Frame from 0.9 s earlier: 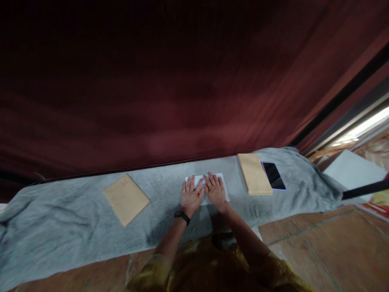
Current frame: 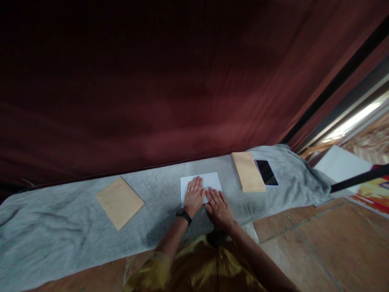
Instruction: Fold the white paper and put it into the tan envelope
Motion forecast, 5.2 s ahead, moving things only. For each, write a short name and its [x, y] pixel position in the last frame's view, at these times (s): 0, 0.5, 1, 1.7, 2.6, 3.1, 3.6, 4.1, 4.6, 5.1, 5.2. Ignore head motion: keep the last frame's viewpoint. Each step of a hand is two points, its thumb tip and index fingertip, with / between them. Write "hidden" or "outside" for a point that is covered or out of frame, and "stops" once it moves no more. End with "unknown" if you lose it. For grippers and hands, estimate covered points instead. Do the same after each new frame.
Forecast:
left hand: [203, 191]/[202, 180] [194, 190]/[189, 180] [199, 193]/[194, 182] [186, 195]/[181, 187] [187, 188]/[186, 184] [186, 199]/[179, 185] [199, 201]/[200, 186] [193, 198]/[190, 186] [191, 198]/[184, 187] [195, 200]/[191, 188] [194, 200]/[190, 188]
right hand: [208, 206]/[206, 193] [212, 203]/[218, 190] [215, 203]/[221, 190] [217, 203]/[221, 190] unknown

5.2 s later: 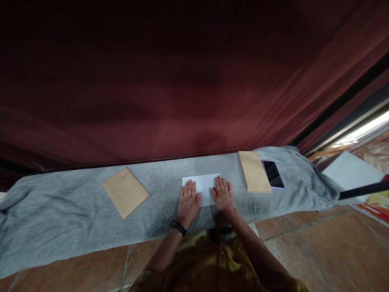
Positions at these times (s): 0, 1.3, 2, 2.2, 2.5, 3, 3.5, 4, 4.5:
left hand: [197, 195]/[195, 183] [202, 196]/[196, 184] [198, 190]/[193, 179] [198, 190]/[192, 179] [195, 191]/[193, 180] [198, 191]/[193, 179] [205, 194]/[202, 183] [209, 203]/[210, 190] [206, 204]/[206, 191]
right hand: [212, 189]/[215, 178] [216, 201]/[217, 188] [218, 201]/[218, 189] [211, 197]/[212, 186] [199, 193]/[200, 183] [215, 201]/[216, 188] [220, 205]/[221, 192] [217, 209]/[216, 197] [226, 214]/[224, 201]

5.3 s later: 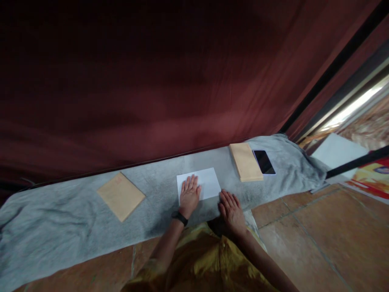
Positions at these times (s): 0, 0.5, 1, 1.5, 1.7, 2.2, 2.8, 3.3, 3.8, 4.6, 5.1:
white sheet of paper: [198, 185] [198, 185] [198, 186] [198, 187] [198, 186] [198, 188] [199, 180] [199, 171] [201, 187] stops
left hand: [199, 188]/[197, 178] [193, 188]/[191, 178] [182, 186]/[179, 184] [183, 189]/[181, 190] [183, 190]/[181, 193] [184, 191]/[181, 191] [187, 191]/[187, 185] [183, 182]/[181, 180] [188, 182]/[192, 176] [209, 202]/[207, 189] [214, 215]/[211, 201]
right hand: [223, 206]/[220, 195] [199, 185]/[196, 177] [201, 189]/[199, 180] [200, 205]/[198, 191] [199, 206]/[196, 191] [201, 203]/[196, 188] [207, 185]/[204, 181] [213, 180]/[210, 177] [211, 194]/[212, 199] [198, 187]/[194, 182] [199, 186]/[195, 180]

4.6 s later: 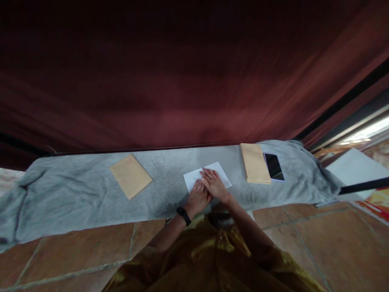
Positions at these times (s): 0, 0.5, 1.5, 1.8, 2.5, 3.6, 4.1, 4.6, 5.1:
left hand: [212, 195]/[212, 183] [216, 208]/[215, 195] [211, 189]/[208, 176] [206, 183]/[200, 171] [204, 190]/[197, 175] [206, 180]/[200, 169] [208, 196]/[206, 184] [206, 195]/[203, 182] [191, 193]/[187, 180]
right hand: [204, 180]/[200, 174] [205, 179]/[201, 172] [215, 191]/[215, 180] [219, 190]/[224, 178] [207, 189]/[205, 180] [216, 187]/[217, 177] [224, 179]/[225, 174] [224, 173]/[224, 175] [217, 191]/[213, 190]

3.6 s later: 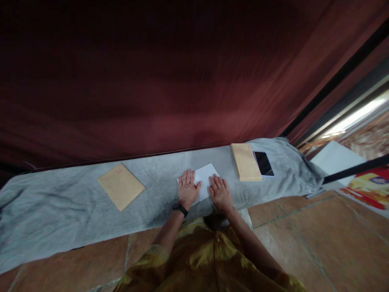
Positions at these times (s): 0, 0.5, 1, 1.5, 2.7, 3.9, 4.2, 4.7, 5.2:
white sheet of paper: [200, 183] [200, 183] [201, 179] [201, 183] [203, 176] stops
left hand: [200, 183]/[193, 172] [202, 198]/[200, 187] [201, 198]/[197, 185] [186, 198]/[180, 185] [191, 185]/[186, 176] [206, 190]/[207, 177] [200, 187]/[197, 176] [214, 180]/[211, 171] [204, 177]/[199, 168]
right hand: [211, 189]/[210, 179] [217, 180]/[219, 175] [217, 174]/[217, 176] [211, 192]/[207, 192] [216, 183]/[217, 178] [206, 184]/[205, 175] [209, 185]/[210, 175] stops

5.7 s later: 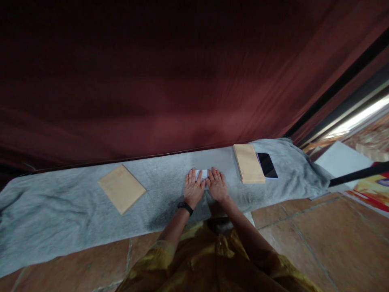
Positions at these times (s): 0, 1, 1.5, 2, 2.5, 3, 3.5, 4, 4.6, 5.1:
white sheet of paper: [204, 178] [204, 180] [204, 180] [204, 179] [204, 178] [206, 167] [201, 181] stops
left hand: [203, 182]/[200, 172] [209, 186]/[204, 174] [209, 187]/[206, 175] [215, 190]/[216, 181] [218, 185]/[220, 182] [198, 170]/[195, 172] [193, 188]/[188, 183] [201, 188]/[201, 179] [199, 185]/[201, 174] [199, 185]/[193, 174]
right hand: [208, 180]/[209, 171] [215, 186]/[217, 175] [218, 188]/[218, 178] [223, 188]/[219, 181] [227, 186]/[223, 178] [226, 186]/[223, 179] [220, 188]/[216, 179] [206, 190]/[201, 182] [200, 181]/[199, 173] [203, 182]/[201, 173]

